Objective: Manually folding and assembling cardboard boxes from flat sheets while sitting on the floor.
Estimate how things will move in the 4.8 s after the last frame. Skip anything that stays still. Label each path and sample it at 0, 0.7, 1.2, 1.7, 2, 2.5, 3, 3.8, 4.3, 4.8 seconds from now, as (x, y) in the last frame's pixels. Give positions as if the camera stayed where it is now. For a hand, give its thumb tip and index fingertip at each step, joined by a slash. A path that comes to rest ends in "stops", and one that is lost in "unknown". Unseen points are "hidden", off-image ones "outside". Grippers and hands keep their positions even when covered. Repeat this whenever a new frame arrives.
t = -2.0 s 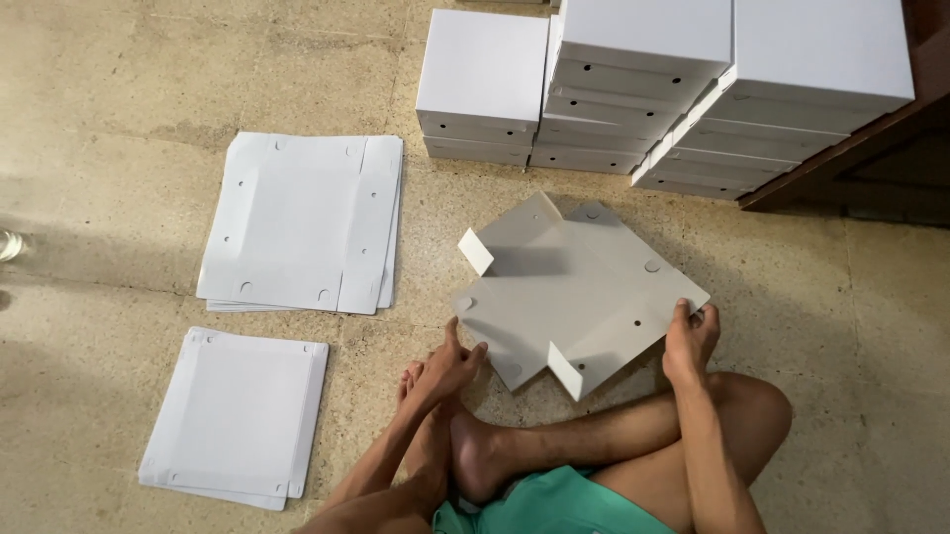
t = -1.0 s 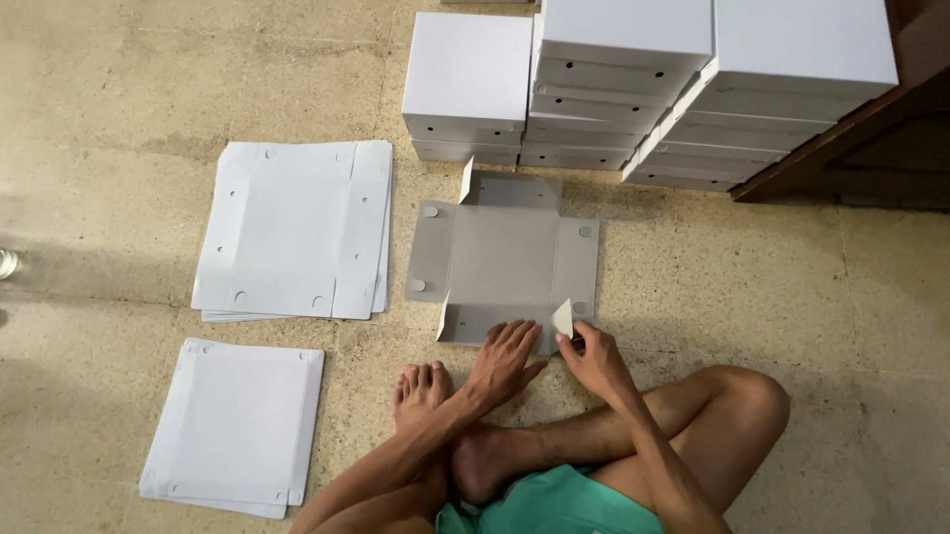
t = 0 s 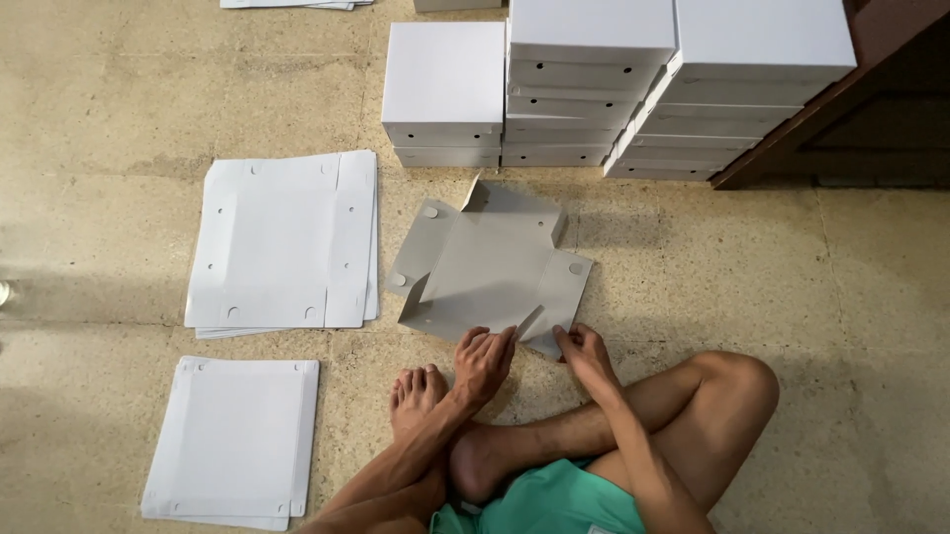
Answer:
grey and white folding cardboard box: (491, 270) (488, 272) (492, 272) (489, 273) (485, 281) (485, 292) (485, 296) (485, 320) stops
left hand: (471, 368)/(457, 358) (515, 346)/(520, 325) (474, 369)/(467, 357) (523, 348)/(530, 334) (527, 357)/(533, 345) (543, 308)/(540, 289) (555, 237)/(550, 235) (549, 301)/(552, 299) (552, 308)/(556, 303) (559, 317)/(560, 306)
right hand: (555, 324)/(556, 342) (539, 327)/(538, 345) (543, 327)/(541, 340) (535, 335)/(537, 343) (534, 335)/(537, 350) (540, 337)/(547, 361) (531, 338)/(546, 361) (569, 300)/(564, 318) (564, 301)/(557, 317) (556, 300)/(553, 313)

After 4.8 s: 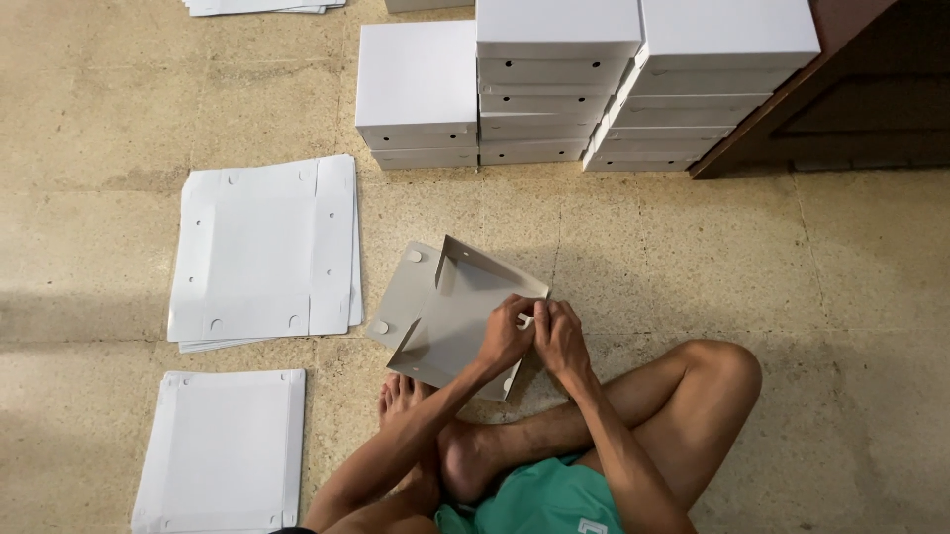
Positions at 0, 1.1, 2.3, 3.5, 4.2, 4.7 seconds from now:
grey and white folding cardboard box: (466, 316) (490, 316) (476, 306) (471, 302) (464, 302) (463, 300)
left hand: (542, 314)/(543, 303) (465, 394)/(478, 394) (524, 372)/(525, 352) (520, 360)/(526, 339) (511, 358)/(523, 336) (509, 359)/(522, 340)
right hand: (538, 297)/(537, 310) (573, 300)/(580, 290) (534, 327)/(534, 331) (545, 337)/(550, 356) (537, 336)/(542, 356) (533, 338)/(539, 356)

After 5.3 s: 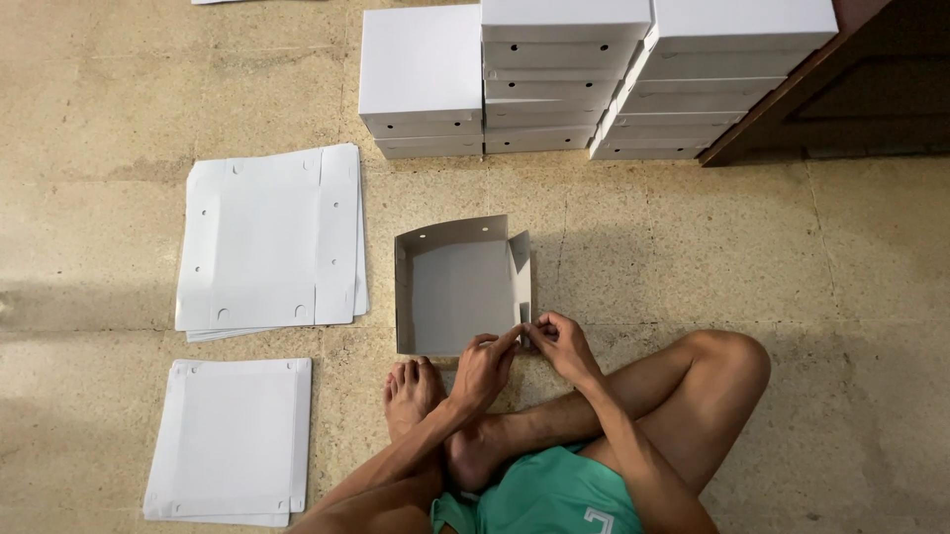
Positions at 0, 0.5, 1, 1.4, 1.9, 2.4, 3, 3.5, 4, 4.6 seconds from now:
left hand: (512, 345)/(518, 326) (510, 326)/(508, 302) (523, 236)/(508, 237) (519, 245)/(513, 241) (515, 248)/(510, 244) (513, 246)/(512, 241) (514, 245)/(512, 244) (516, 247)/(515, 245) (521, 250)/(522, 244) (522, 275)/(518, 251)
right hand: (526, 325)/(529, 339) (526, 323)/(532, 334) (516, 319)/(525, 330) (515, 318)/(523, 327) (524, 283)/(531, 291) (523, 245)/(518, 257) (531, 244)/(524, 258) (529, 246)/(525, 259) stops

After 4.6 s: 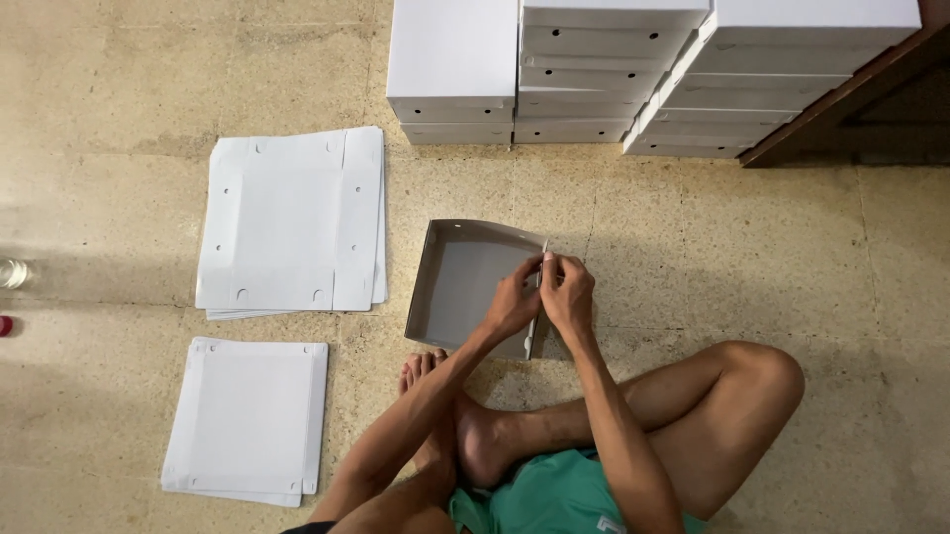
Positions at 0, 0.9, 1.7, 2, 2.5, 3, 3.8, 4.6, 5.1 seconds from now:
grey and white folding cardboard box: (475, 288) (502, 267) (494, 268) (499, 266) (501, 268) (488, 245) (520, 261) (488, 238) (519, 262)
left hand: (548, 283)/(545, 257) (457, 331)/(462, 316) (461, 330)/(437, 286) (461, 326)/(443, 281) (460, 323)/(453, 288) (437, 298)/(401, 280) (483, 317)/(462, 276) (453, 289)/(417, 268) (460, 305)/(452, 271)
right hand: (551, 255)/(545, 263) (534, 346)/(535, 328) (538, 329)/(564, 289) (544, 323)/(555, 293) (548, 319)/(548, 294) (505, 358)/(512, 328) (554, 318)/(576, 282) (505, 352)/(507, 343) (538, 335)/(569, 285)

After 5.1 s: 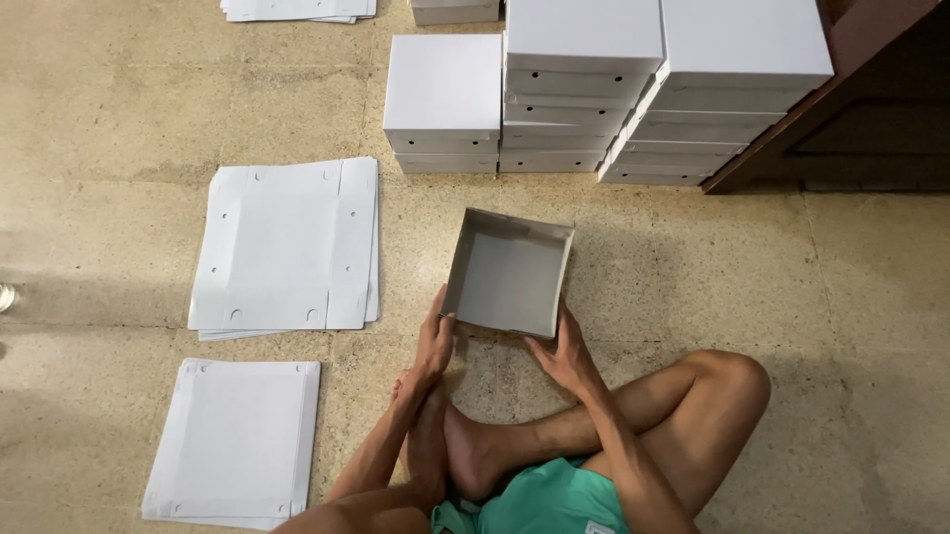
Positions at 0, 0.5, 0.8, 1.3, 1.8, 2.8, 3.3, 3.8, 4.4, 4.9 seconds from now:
grey and white folding cardboard box: (509, 273) (514, 274) (515, 272) (503, 260) (496, 268) (481, 256) (512, 272) (513, 272) (498, 254) (513, 274)
left hand: (455, 314)/(447, 282) (467, 322)/(460, 292) (469, 322)/(463, 293) (446, 304)/(419, 285) (448, 307)/(442, 277) (437, 300)/(406, 285) (482, 322)/(457, 282) (470, 324)/(460, 292) (443, 301)/(414, 283) (466, 312)/(457, 281)
right hand: (528, 340)/(556, 294) (551, 324)/(560, 297) (552, 322)/(563, 298) (519, 344)/(530, 340) (536, 331)/(567, 299) (523, 342)/(524, 349) (543, 332)/(565, 293) (549, 320)/(562, 297) (516, 347)/(523, 341) (533, 332)/(564, 293)

